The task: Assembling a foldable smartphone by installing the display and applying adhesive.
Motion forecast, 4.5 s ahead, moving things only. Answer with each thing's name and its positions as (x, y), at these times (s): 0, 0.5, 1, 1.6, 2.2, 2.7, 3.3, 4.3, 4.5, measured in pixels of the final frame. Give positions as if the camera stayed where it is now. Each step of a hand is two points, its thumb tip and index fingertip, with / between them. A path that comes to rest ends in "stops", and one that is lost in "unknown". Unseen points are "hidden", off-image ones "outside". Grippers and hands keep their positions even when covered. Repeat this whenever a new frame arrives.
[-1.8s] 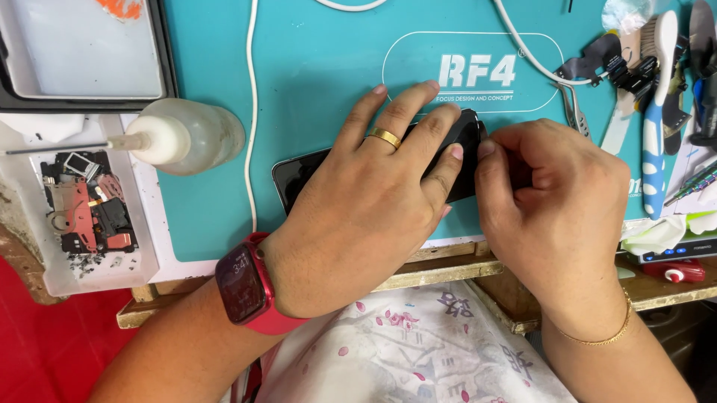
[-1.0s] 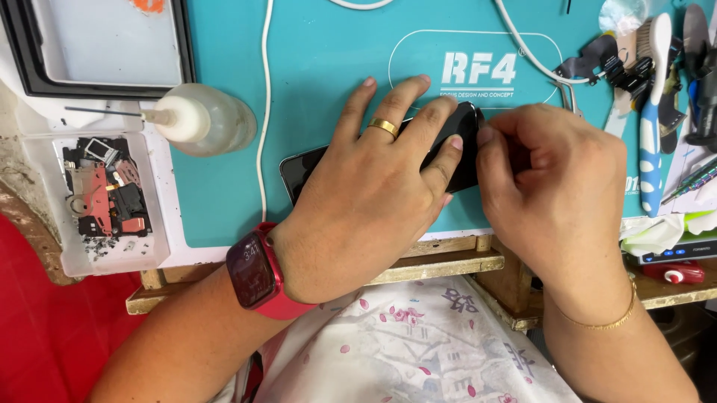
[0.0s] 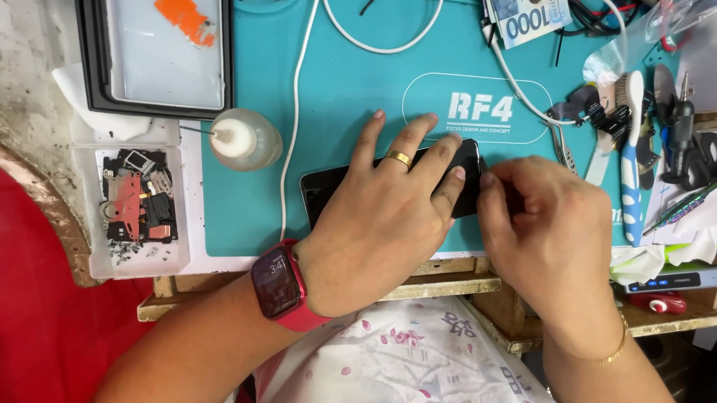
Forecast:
black foldable smartphone: (392, 193) (394, 194) (393, 194) (392, 195) (392, 194) (389, 194) (423, 229) (472, 184) (466, 191)
black-handled metal pry blade: (484, 168) (487, 190) (488, 204) (487, 211) (487, 200) (516, 248) (557, 315) (503, 386) (500, 401)
left hand: (451, 193)/(458, 170) (459, 226)/(459, 172) (456, 217)/(461, 173) (458, 220)/(460, 174) (455, 221)/(459, 170) (455, 220)/(458, 175) (359, 287)/(322, 210) (491, 109)/(480, 82) (473, 170)/(499, 152)
right hand: (493, 179)/(490, 189) (496, 203)/(491, 213) (497, 217)/(492, 226) (499, 224)/(492, 234) (498, 211)/(491, 223) (500, 228)/(495, 233) (568, 233)/(507, 199) (494, 348)/(443, 297) (499, 395)/(467, 365)

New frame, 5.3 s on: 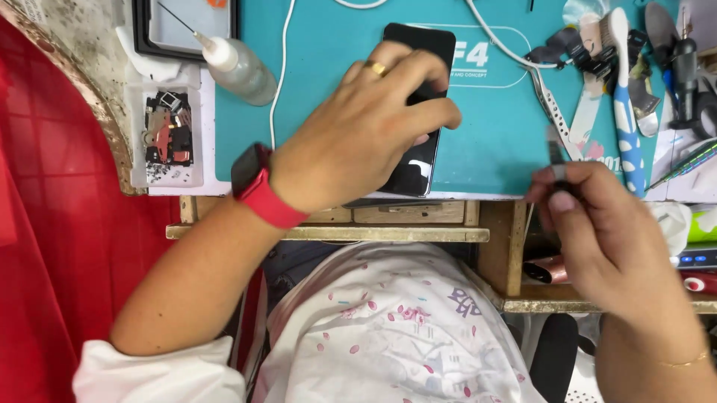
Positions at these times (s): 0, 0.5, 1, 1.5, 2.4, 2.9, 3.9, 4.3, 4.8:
black-handled metal pry blade: (562, 188) (537, 159) (531, 150) (520, 165) (515, 167) (512, 168) (513, 175) (511, 177) (510, 181)
left hand: (416, 120)/(438, 128) (428, 112)/(433, 130) (432, 107)/(445, 124) (443, 128)/(436, 143) (435, 139)/(438, 157) (426, 143)/(437, 160) (425, 141)/(441, 159) (427, 142)/(440, 161) (417, 140)/(438, 158)
right hand: (558, 202)/(535, 190) (538, 167)/(504, 138) (534, 153)/(494, 132) (523, 169)/(479, 153) (528, 161)/(477, 157) (526, 160)/(479, 156) (517, 169)/(478, 160) (516, 167)/(477, 159) (514, 174)/(476, 165)

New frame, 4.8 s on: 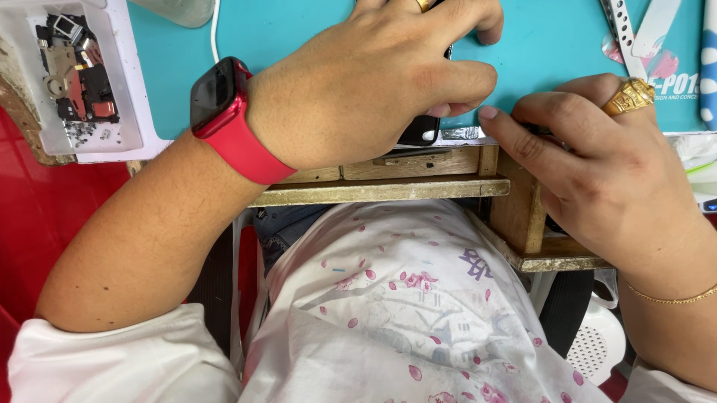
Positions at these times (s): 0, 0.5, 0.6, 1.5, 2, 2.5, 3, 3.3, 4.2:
black foldable smartphone: (404, 43) (405, 44) (406, 44) (407, 43) (409, 31) (401, 33) (385, 47) (384, 43) (390, 41)
black-handled metal pry blade: (537, 130) (535, 132) (536, 132) (535, 142) (544, 143) (614, 107) (618, 71) (613, 69) (619, 65)
left hand: (410, 79)/(438, 104) (420, 84)/(441, 103) (418, 83)/(441, 104) (414, 77)/(440, 100) (347, 140)/(462, 79) (425, 170)/(467, 41) (468, 39)/(483, 32) (467, 19)/(478, 45) (455, 19)/(491, 38)
right hand: (542, 120)/(490, 110) (529, 126)/(489, 111) (532, 125)/(490, 112) (542, 127)/(489, 118) (556, 134)/(496, 118) (633, 114)/(562, 86) (631, 70)/(562, 47) (631, 71)/(559, 44) (652, 60)/(563, 42)

